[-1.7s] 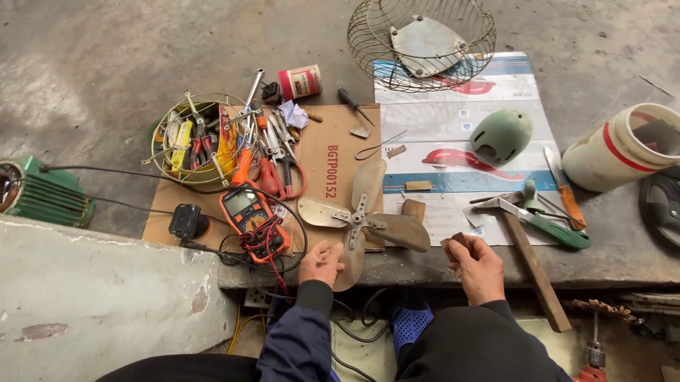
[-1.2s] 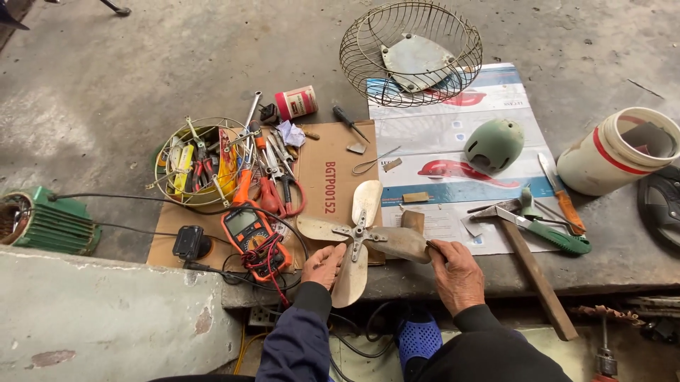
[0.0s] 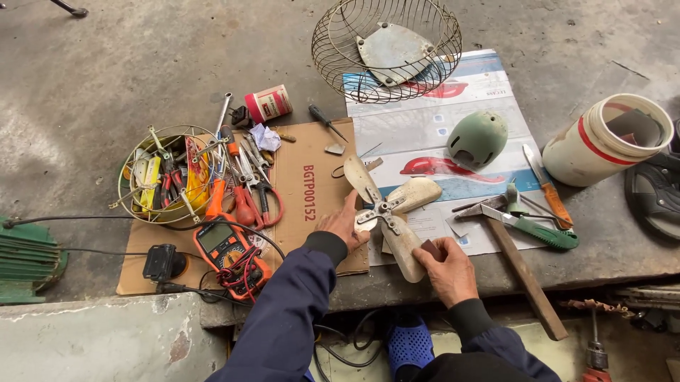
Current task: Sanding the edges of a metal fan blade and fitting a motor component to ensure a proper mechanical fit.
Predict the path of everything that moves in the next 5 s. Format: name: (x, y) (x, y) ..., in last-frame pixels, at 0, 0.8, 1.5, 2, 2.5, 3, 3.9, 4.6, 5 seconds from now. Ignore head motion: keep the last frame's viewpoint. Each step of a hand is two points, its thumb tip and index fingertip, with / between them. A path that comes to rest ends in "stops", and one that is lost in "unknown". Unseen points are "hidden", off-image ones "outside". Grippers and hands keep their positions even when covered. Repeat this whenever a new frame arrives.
four-bladed metal fan propeller: (381, 209) (383, 207) (383, 210) (387, 210) (387, 211) (387, 203) (391, 204) stops
small brown sandpaper piece: (430, 249) (428, 254) (426, 244) (438, 233) (464, 272) (428, 262) (422, 237) (423, 232) (450, 251)
left hand: (364, 233)/(354, 191) (390, 266)/(387, 199) (407, 268)/(392, 200) (416, 273)/(397, 200) (389, 287)/(378, 215) (415, 286)/(388, 211) (408, 284)/(393, 214) (409, 281)/(396, 214) (411, 285)/(394, 209)
right hand: (412, 251)/(427, 252) (413, 253)/(427, 249) (408, 235)/(422, 239) (440, 220)/(442, 223) (450, 273)/(455, 263) (425, 260)/(427, 267) (413, 239)/(423, 250) (410, 236)/(422, 246) (440, 257)/(446, 257)

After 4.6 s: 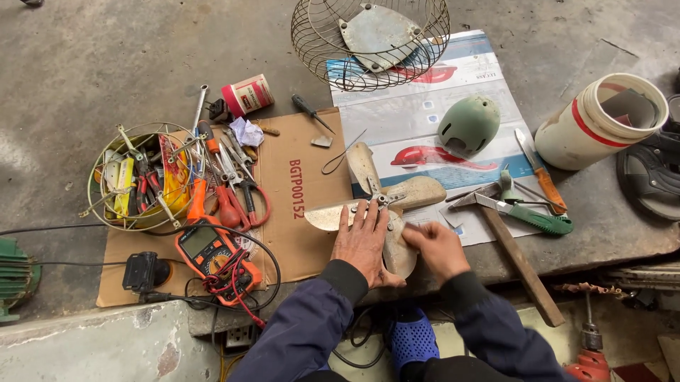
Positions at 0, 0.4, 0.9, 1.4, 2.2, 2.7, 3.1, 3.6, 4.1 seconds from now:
small brown sandpaper piece: (412, 228) (441, 250) hidden hidden hidden hidden hidden hidden hidden
left hand: (400, 282)/(384, 212) (402, 285)/(381, 207) (395, 275)/(386, 206) (388, 266)/(386, 207) (381, 248)/(390, 202) stops
right hand: (399, 234)/(412, 243) (431, 256)/(437, 256) (410, 274)/(398, 253) (409, 272)/(398, 248) (410, 269)/(398, 259) (386, 245)/(376, 231) (396, 244)/(384, 233) (412, 252)/(395, 242) (396, 252)/(386, 243)

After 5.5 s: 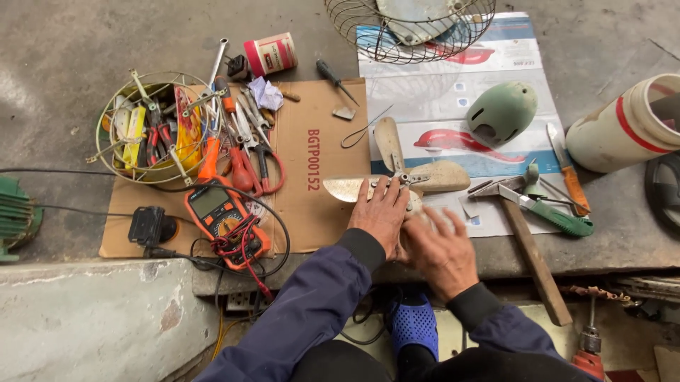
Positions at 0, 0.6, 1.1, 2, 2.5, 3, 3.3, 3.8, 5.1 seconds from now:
left hand: (393, 233)/(407, 189) (393, 231)/(408, 189) (391, 229)/(405, 188) (396, 240)/(403, 188) (392, 235)/(406, 187) (392, 230)/(406, 188) (393, 235)/(407, 187) (391, 236)/(404, 187) (404, 258)/(402, 186)
right hand: (411, 231)/(405, 220) (419, 244)/(411, 233) (415, 243)/(410, 233) (412, 237)/(404, 224) (424, 255)/(412, 233) (412, 241)/(403, 223) (421, 246)/(408, 223) (424, 235)/(412, 212) (437, 273)/(422, 254)

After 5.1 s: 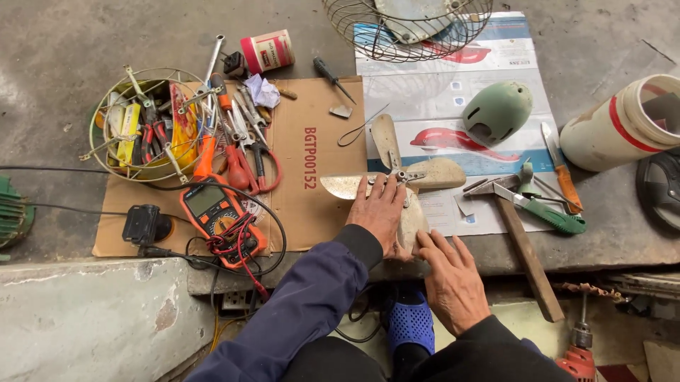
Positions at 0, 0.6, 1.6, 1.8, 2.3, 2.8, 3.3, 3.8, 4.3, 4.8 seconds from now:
four-bladed metal fan propeller: (399, 176) (399, 178) (397, 173) (395, 171) (388, 187) (339, 216) (331, 239) (337, 247) (337, 247) (338, 240)
small brown sandpaper piece: hidden hidden (440, 241) (440, 237) (457, 238) (422, 226) (434, 243) (423, 236) (425, 243) (425, 242)
left hand: (402, 257)/(399, 186) (402, 255)/(401, 189) (416, 259)/(398, 184) (418, 257)/(399, 183) (362, 231)/(333, 219) (333, 254)/(334, 253) (339, 282)/(337, 278) (348, 290)/(348, 285) (348, 289)/(349, 284) (348, 282)/(349, 276)
right hand: (435, 272)/(420, 254) (435, 253)/(421, 222) (445, 239)/(451, 234) (429, 235)/(438, 235) (442, 235)/(446, 238) (411, 232)/(409, 227) (424, 244)/(422, 242) (410, 239)/(418, 245) (412, 246)/(422, 259) (412, 244)/(422, 258)

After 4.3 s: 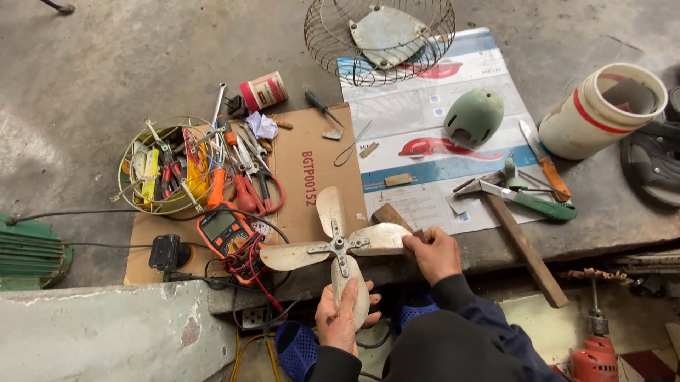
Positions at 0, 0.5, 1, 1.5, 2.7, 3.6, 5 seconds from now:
small brown sandpaper piece: (420, 236) (419, 235) (420, 230) (423, 228) (406, 226) (409, 224) (410, 210)
right hand: (408, 240)/(419, 251) (408, 237)/(419, 249) (408, 233)/(416, 239) (413, 233)/(420, 237) (396, 231)/(406, 239) (398, 229)/(407, 236) (400, 212)/(408, 219)

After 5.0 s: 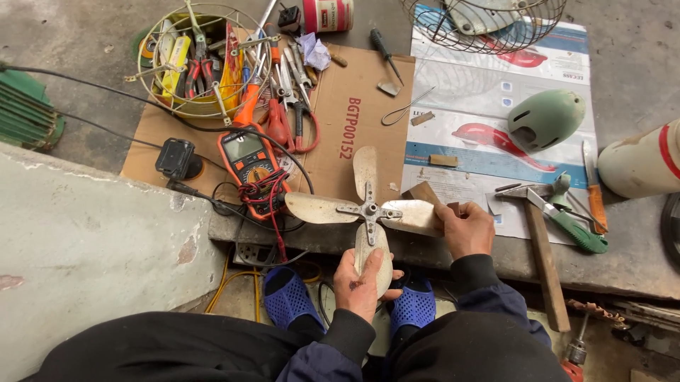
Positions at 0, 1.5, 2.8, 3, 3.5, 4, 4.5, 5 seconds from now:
four-bladed metal fan propeller: (370, 211) (372, 211) (373, 202) (376, 203) (382, 209) stops
small brown sandpaper piece: (452, 209) (449, 205) (434, 196) (451, 213) (450, 230) (440, 225) (425, 223) (417, 223)
left hand: (377, 252)/(375, 247) (380, 253)/(377, 250) (373, 246)/(367, 243) (376, 244)/(371, 241) (388, 251)/(385, 249) stops
right hand: (441, 208)/(445, 217) (438, 205)/(444, 217) (425, 204)/(429, 204) (437, 216)/(438, 223) (439, 226)/(436, 243) (429, 224)/(426, 231) (422, 219)/(423, 234) (414, 221)/(415, 231)

